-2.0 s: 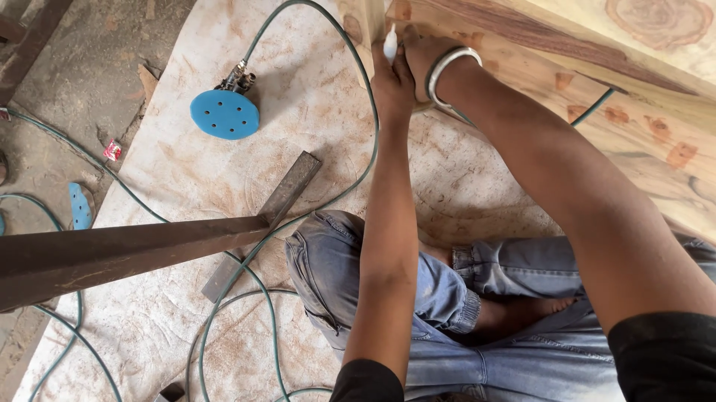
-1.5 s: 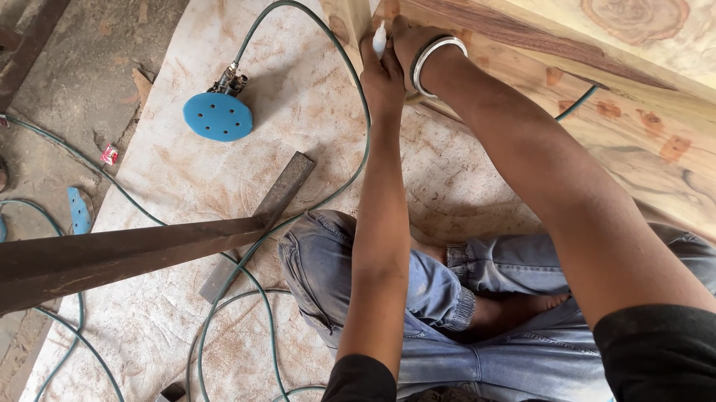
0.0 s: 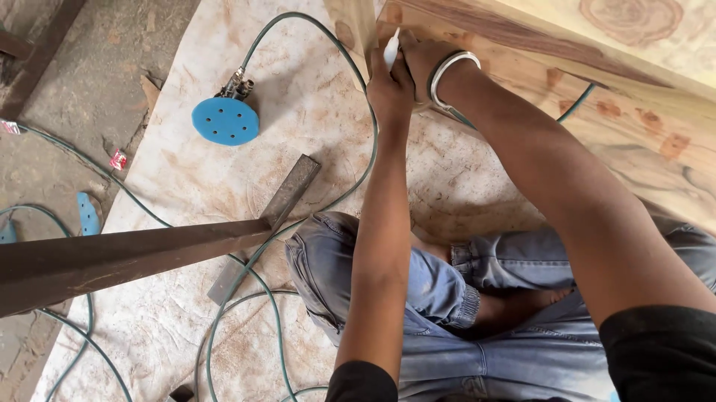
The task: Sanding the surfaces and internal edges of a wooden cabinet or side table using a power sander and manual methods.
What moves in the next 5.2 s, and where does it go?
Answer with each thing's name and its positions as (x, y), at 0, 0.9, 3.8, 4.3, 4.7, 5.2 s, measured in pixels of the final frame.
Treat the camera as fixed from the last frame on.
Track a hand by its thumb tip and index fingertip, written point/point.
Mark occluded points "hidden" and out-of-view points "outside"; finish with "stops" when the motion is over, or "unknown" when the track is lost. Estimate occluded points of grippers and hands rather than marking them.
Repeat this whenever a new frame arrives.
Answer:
black and yellow air sander: (421, 98) (511, 69) (547, 107) (548, 114) (550, 106) (544, 117)
small white glue bottle: (392, 49) (491, 63) (513, 84) (514, 93) (517, 84) (510, 85)
left hand: (397, 53)/(390, 50) (501, 62)/(493, 45) (515, 88)/(518, 67) (515, 96)/(517, 76) (518, 90)/(519, 69) (527, 89)/(519, 70)
right hand: (412, 85)/(412, 42) (500, 98)/(531, 36) unknown

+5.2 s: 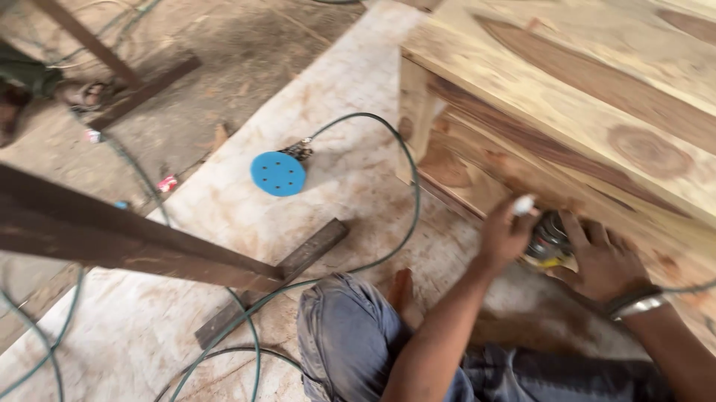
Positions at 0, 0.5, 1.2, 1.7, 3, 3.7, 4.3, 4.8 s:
black and yellow air sander: (548, 239) (478, 205) (443, 193) (496, 229) (594, 293) (660, 362) outside outside
small white glue bottle: (522, 205) (463, 160) (430, 147) (499, 179) hidden hidden (576, 312) (582, 315)
left hand: (536, 212)/(531, 196) (477, 168)/(466, 149) (440, 152)/(437, 153) (508, 181)/(502, 169) (601, 262)/(594, 251) (654, 328)/(654, 318) (589, 327)/(588, 331) (595, 328)/(592, 334)
right hand: (552, 269)/(567, 210) (475, 215)/(481, 197) (441, 194)/(452, 166) (494, 229)/(512, 201) (584, 298)/(608, 282) (658, 363)/(684, 370) outside outside

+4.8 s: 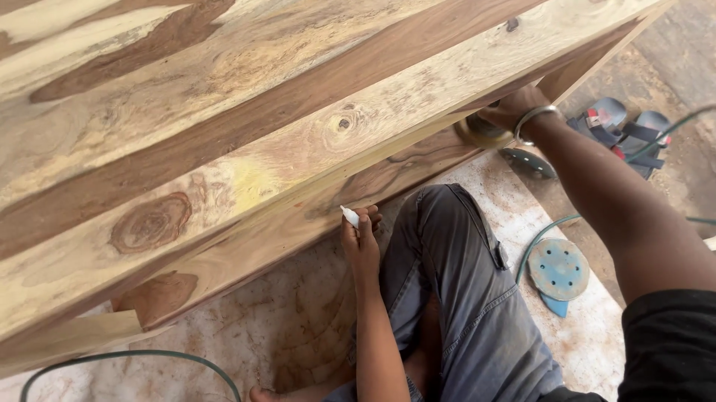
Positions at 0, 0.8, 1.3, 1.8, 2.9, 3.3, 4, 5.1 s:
black and yellow air sander: (483, 123) (482, 126) (487, 119) (453, 131) (407, 153) (469, 132) (478, 116) (390, 154)
small white glue bottle: (350, 217) (347, 215) (356, 215) (338, 222) (306, 245) (310, 241) (307, 243) (301, 242)
left hand: (362, 213)/(370, 212) (359, 213)/(367, 211) (364, 211)/(368, 208) (348, 216)/(351, 211) (319, 240)/(321, 235) (322, 235)/(325, 230) (318, 239)/(321, 232) (314, 236)/(317, 231)
right hand: (477, 114)/(492, 100) (477, 121)/(493, 109) (483, 108)/(492, 95) (452, 129)/(462, 114) (405, 155)/(421, 140) (467, 129)/(474, 109) (465, 104)/(470, 76) (389, 156)/(409, 142)

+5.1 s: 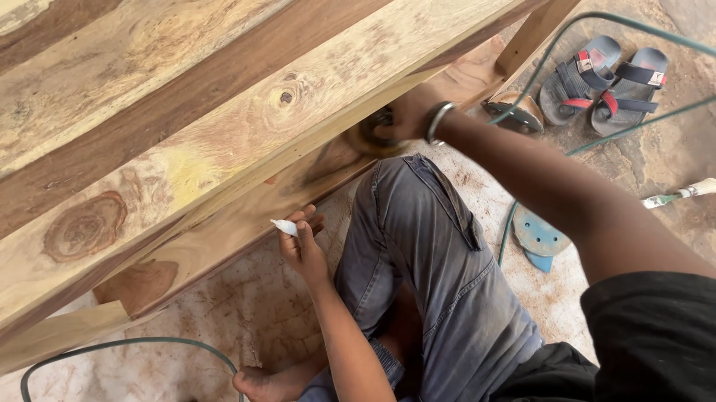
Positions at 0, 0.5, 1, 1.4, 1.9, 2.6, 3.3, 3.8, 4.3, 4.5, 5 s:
black and yellow air sander: (379, 128) (430, 108) (462, 93) (380, 134) (410, 125) (481, 85) (431, 114) (379, 139) (308, 183) (301, 187) (353, 148)
small white glue bottle: (285, 227) (291, 226) (289, 225) (285, 229) (285, 226) (288, 225) (291, 224) (257, 239) (252, 243) (248, 247) (248, 241)
left hand: (299, 220)/(303, 214) (304, 221)/(307, 215) (302, 219)/(306, 213) (298, 221)/(301, 215) (300, 219)/(304, 214) (302, 218)/(305, 213) (301, 217)/(304, 211) (266, 229)/(271, 221) (261, 234)/(262, 224) stops
right hand: (378, 131)/(400, 114) (425, 111)/(427, 66) (457, 92)/(464, 50) (375, 128)/(378, 106) (410, 126)/(417, 92) (470, 76)/(485, 52) (426, 103)/(431, 69) (377, 135)/(372, 101) (321, 184)/(297, 160) (314, 186)/(281, 157) (358, 144)/(337, 119)

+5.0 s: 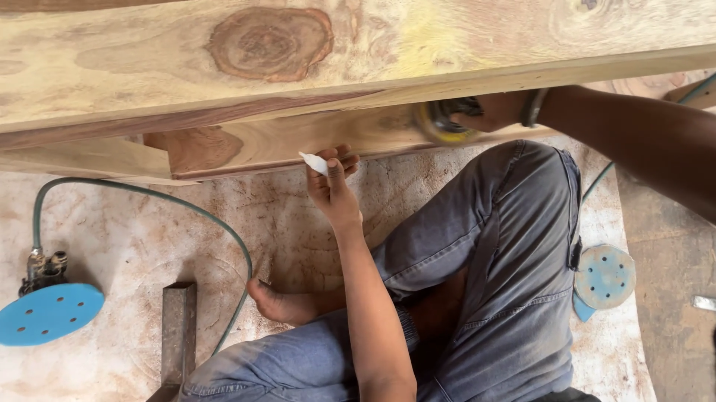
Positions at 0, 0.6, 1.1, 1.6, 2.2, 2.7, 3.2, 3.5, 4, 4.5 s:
black and yellow air sander: (447, 119) (302, 139) (238, 156) (372, 131) (269, 157) (221, 172) (312, 141) (417, 118) (368, 107) (217, 127)
small white glue bottle: (315, 164) hidden hidden hidden (210, 122) (160, 136) hidden hidden hidden hidden
left hand: (330, 158)/(334, 151) (261, 98)/(254, 89) (208, 108)/(207, 108) (390, 85)/(379, 83) (216, 109)/(189, 106) (171, 123)/(140, 123) (288, 98)/(276, 93) (410, 69)/(399, 76) (371, 63)/(364, 57) (223, 88)/(209, 86)
right hand: (456, 118)/(448, 82) (295, 145)/(279, 113) (232, 170)/(227, 136) (383, 137)/(383, 109) (263, 165)/(235, 129) (212, 184)/(195, 150) (304, 140)/(298, 122) (412, 128)/(408, 105) (367, 112)/(356, 77) (220, 97)/(234, 82)

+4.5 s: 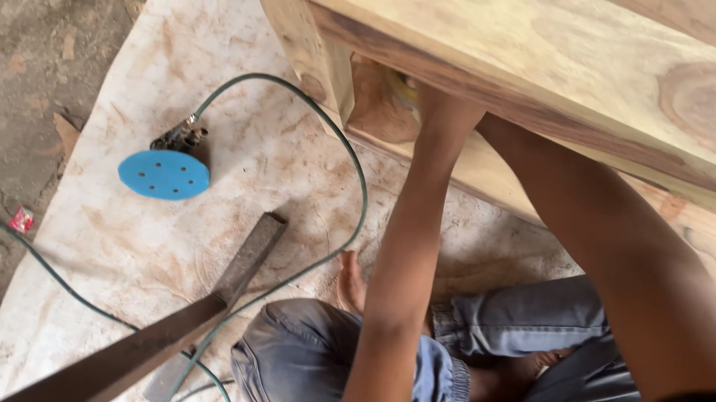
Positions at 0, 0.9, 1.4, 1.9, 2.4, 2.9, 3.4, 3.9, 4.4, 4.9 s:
black and yellow air sander: (407, 87) hidden hidden (374, 59) (375, 55) (377, 61) (391, 65) (380, 64) (400, 120) (380, 125)
small white glue bottle: hidden (412, 186) (420, 190) (422, 188) (416, 181) (361, 126) (356, 124) (359, 148) (359, 154) (367, 151)
left hand: (483, 72)/(467, 58) (426, 179)/(429, 178) (434, 184)/(435, 179) (435, 180)/(434, 174) (430, 177)/(431, 173) (363, 128)/(386, 136) (360, 125)/(385, 134) (362, 146)/(386, 156) (369, 160)/(375, 146) (369, 160)/(383, 146)
right hand: (415, 59)/(434, 55) (414, 80)/(429, 75) (383, 41)/(398, 35) (360, 36)/(371, 30) (371, 54)/(379, 49) (386, 58)/(398, 49) (383, 57)/(398, 45) (374, 77)/(392, 45) (403, 141)/(408, 85) (383, 142)/(390, 101)

